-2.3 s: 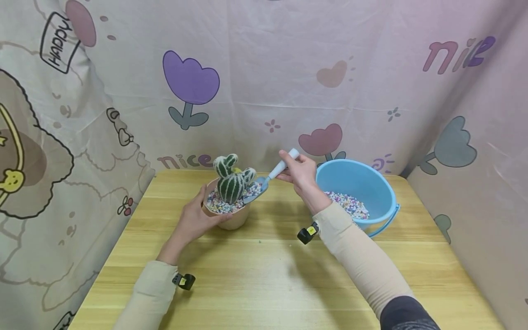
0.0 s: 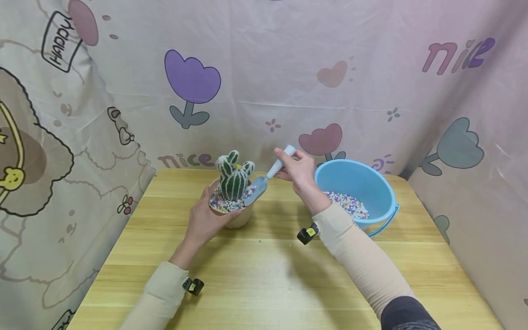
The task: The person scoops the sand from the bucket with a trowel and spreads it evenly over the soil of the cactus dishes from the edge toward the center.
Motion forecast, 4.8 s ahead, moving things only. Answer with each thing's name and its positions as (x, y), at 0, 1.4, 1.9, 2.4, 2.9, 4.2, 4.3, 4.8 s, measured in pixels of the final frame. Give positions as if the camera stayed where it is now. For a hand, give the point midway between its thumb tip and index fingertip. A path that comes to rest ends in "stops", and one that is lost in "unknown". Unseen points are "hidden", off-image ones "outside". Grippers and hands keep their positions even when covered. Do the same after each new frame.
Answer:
light blue trowel: (267, 177) (270, 172) (272, 171) (269, 172) (274, 169) (342, 149) (346, 150) (356, 159)
left hand: (220, 198) (222, 197) (223, 197) (220, 197) (218, 198) (243, 186) (251, 186) (284, 189)
right hand: (273, 152) (276, 147) (279, 147) (272, 146) (283, 142) (364, 127) (367, 127) (374, 136)

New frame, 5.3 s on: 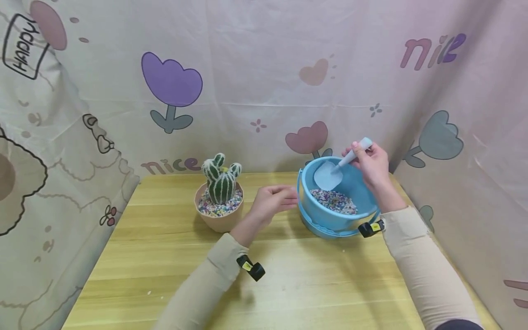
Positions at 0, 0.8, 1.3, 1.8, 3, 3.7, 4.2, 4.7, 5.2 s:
light blue trowel: (339, 166) (338, 176) (336, 179) (334, 183) (336, 187) stops
left hand: (291, 190) (300, 187) stops
right hand: (350, 143) (344, 156) (339, 159) (335, 163) (333, 166) (333, 169) (332, 170) (332, 169) (336, 166)

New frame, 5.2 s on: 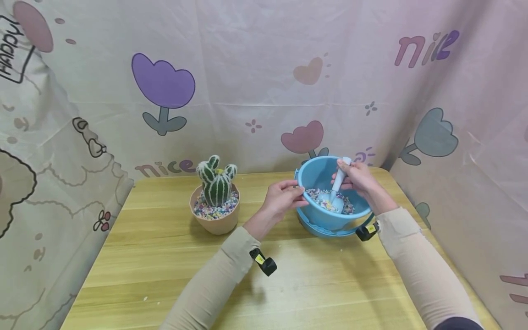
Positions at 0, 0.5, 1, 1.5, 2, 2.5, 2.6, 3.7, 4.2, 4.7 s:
light blue trowel: (335, 189) (336, 187) (340, 183) (343, 178) (343, 175) (335, 174) (334, 175) (304, 170) (287, 170) (275, 172)
left hand: (299, 187) (298, 187) (299, 186) (299, 186) (299, 186) (297, 188) (296, 188) (240, 169) (207, 162) (184, 176)
right hand: (333, 165) (335, 163) (346, 159) (352, 155) (354, 152) (348, 150) (348, 149) (322, 146) (306, 145) (290, 147)

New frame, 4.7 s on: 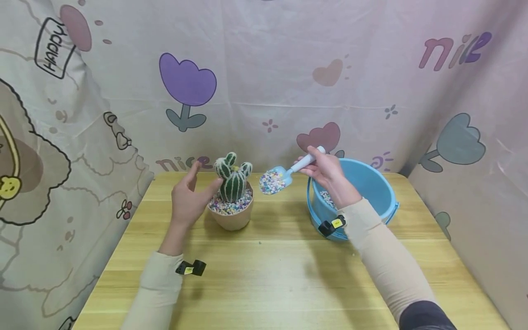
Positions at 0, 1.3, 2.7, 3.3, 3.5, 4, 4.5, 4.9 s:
light blue trowel: (290, 171) (276, 176) (273, 178) stops
left hand: (202, 171) (209, 199) (216, 204) (213, 200) (215, 199) (217, 200) (223, 201) (221, 203)
right hand: (306, 148) (289, 154) (284, 155) stops

